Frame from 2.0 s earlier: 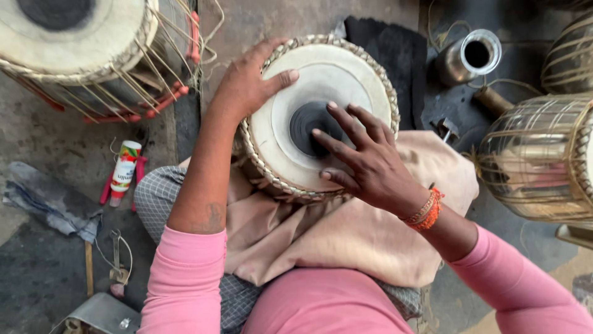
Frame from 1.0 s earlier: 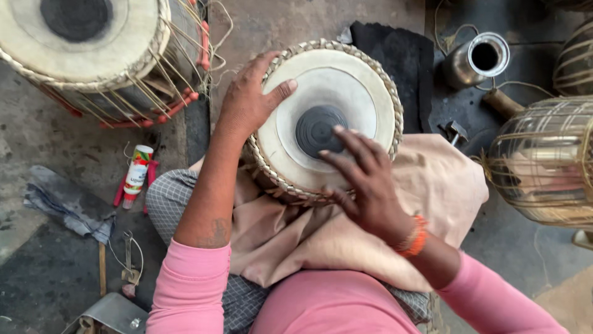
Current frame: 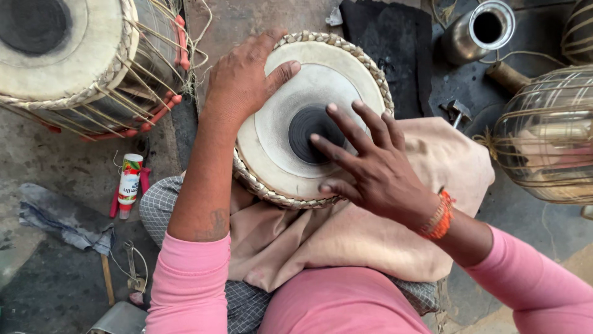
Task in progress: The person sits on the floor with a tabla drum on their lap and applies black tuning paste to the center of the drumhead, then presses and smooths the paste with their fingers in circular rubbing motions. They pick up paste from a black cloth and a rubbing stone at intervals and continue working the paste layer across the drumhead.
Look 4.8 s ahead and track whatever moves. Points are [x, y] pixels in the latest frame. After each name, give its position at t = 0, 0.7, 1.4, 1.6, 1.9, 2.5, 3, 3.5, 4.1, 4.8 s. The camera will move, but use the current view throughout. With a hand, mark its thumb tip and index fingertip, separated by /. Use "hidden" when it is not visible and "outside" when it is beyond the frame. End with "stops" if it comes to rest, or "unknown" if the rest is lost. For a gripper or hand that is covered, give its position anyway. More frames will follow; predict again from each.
left hand: [299, 69]/[278, 29] [296, 71]/[274, 31] [293, 70]/[273, 32] [295, 72]/[274, 32] [295, 70]/[271, 29] [292, 70]/[271, 33] [276, 74]/[235, 40] [291, 74]/[275, 35] [293, 73]/[275, 31] [272, 78]/[231, 42]
right hand: [327, 186]/[318, 137] [318, 183]/[314, 139] [334, 151]/[337, 105] [327, 174]/[320, 130] [327, 176]/[322, 132] [323, 170]/[321, 130] [350, 127]/[363, 81] [330, 159]/[323, 118] [326, 162]/[323, 119] [344, 122]/[359, 74]

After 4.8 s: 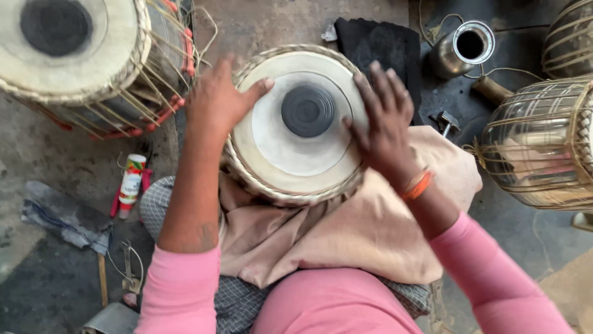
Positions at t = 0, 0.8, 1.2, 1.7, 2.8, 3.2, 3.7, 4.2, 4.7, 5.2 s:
left hand: [270, 84]/[233, 52] [284, 85]/[267, 50] [284, 85]/[265, 51] [283, 85]/[265, 53] [276, 82]/[255, 43] [277, 89]/[256, 50] [274, 91]/[252, 53] [269, 95]/[240, 66] [272, 87]/[254, 49] [275, 92]/[254, 54]
right hand: [336, 124]/[349, 80] [309, 155]/[303, 114] [308, 157]/[304, 115] [304, 161]/[299, 120] [315, 157]/[306, 115] [306, 160]/[294, 121] [299, 164]/[289, 124] [306, 155]/[305, 114] [303, 176]/[294, 135] [296, 164]/[291, 124]

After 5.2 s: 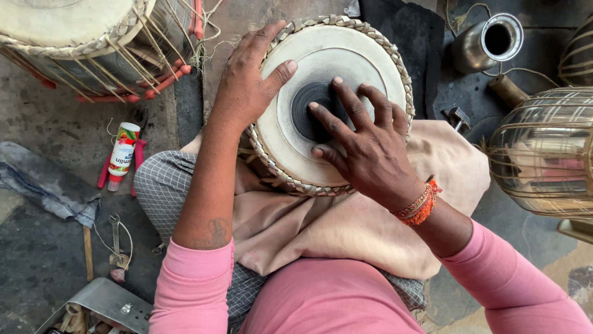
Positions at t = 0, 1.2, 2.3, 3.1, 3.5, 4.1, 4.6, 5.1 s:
left hand: [297, 68]/[278, 21] [295, 68]/[273, 20] [292, 62]/[270, 15] [292, 68]/[269, 23] [272, 64]/[225, 30] [285, 64]/[268, 22] [278, 62]/[256, 34] [272, 59]/[228, 19]
right hand: [315, 151]/[315, 106] [318, 161]/[314, 118] [342, 164]/[338, 122] [335, 153]/[336, 111] [350, 141]/[356, 98] [335, 158]/[332, 115] [339, 145]/[343, 106] [351, 135]/[357, 89]

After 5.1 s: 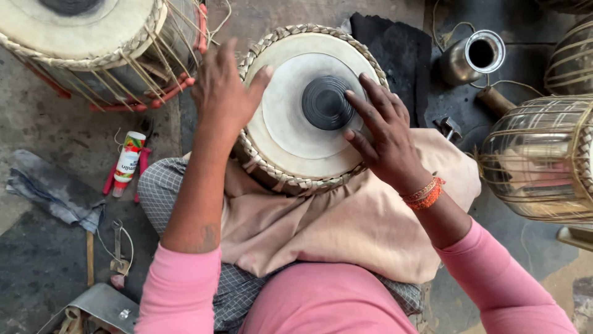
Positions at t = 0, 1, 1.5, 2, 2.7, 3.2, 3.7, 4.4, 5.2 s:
left hand: [269, 71]/[229, 37] [284, 73]/[264, 34] [280, 70]/[245, 31] [289, 72]/[270, 36] [283, 75]/[258, 45] [291, 71]/[276, 31] [294, 75]/[277, 36] [290, 67]/[271, 27] [289, 72]/[273, 36]
right hand: [341, 137]/[345, 95] [330, 135]/[333, 100] [345, 121]/[358, 77] [318, 145]/[314, 104] [326, 143]/[328, 102] [320, 149]/[314, 107] [312, 137]/[310, 96] [311, 151]/[313, 105] [306, 152]/[310, 106]

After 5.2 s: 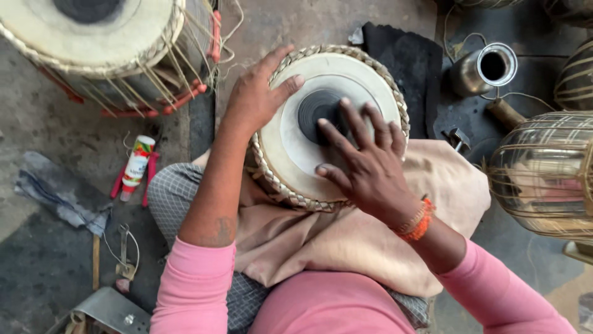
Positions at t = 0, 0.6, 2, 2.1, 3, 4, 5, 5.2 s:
left hand: [303, 82]/[288, 46] [301, 78]/[271, 43] [304, 78]/[289, 46] [306, 79]/[289, 47] [304, 77]/[287, 47] [302, 80]/[283, 48] [303, 74]/[276, 28] [300, 80]/[282, 41]
right hand: [319, 165]/[324, 118] [335, 159]/[338, 115] [321, 173]/[314, 131] [319, 169]/[313, 128] [320, 170]/[319, 127] [315, 174]/[313, 130] [340, 170]/[340, 129] [333, 182]/[328, 137]

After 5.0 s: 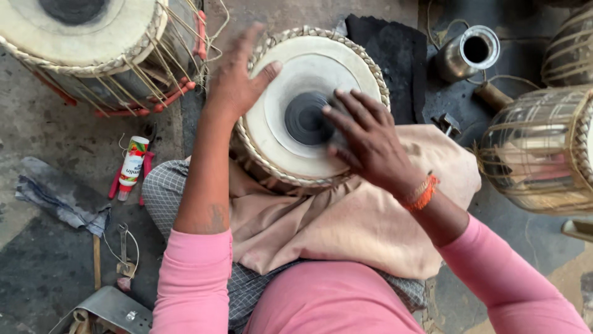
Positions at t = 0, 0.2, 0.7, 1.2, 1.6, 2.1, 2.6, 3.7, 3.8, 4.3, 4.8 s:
left hand: [285, 64]/[256, 21] [283, 70]/[264, 34] [285, 74]/[266, 37] [284, 72]/[263, 37] [284, 73]/[262, 38] [282, 73]/[261, 40] [273, 81]/[238, 56] [282, 70]/[264, 36] [283, 69]/[264, 35] [279, 68]/[260, 35] [285, 69]/[261, 27]
right hand: [326, 154]/[323, 113] [319, 166]/[312, 122] [313, 155]/[313, 115] [311, 161]/[307, 120] [314, 152]/[317, 109] [314, 160]/[315, 118] [322, 159]/[324, 113] [322, 157]/[323, 116] [321, 161]/[321, 116] [323, 148]/[330, 109] [328, 157]/[324, 119]

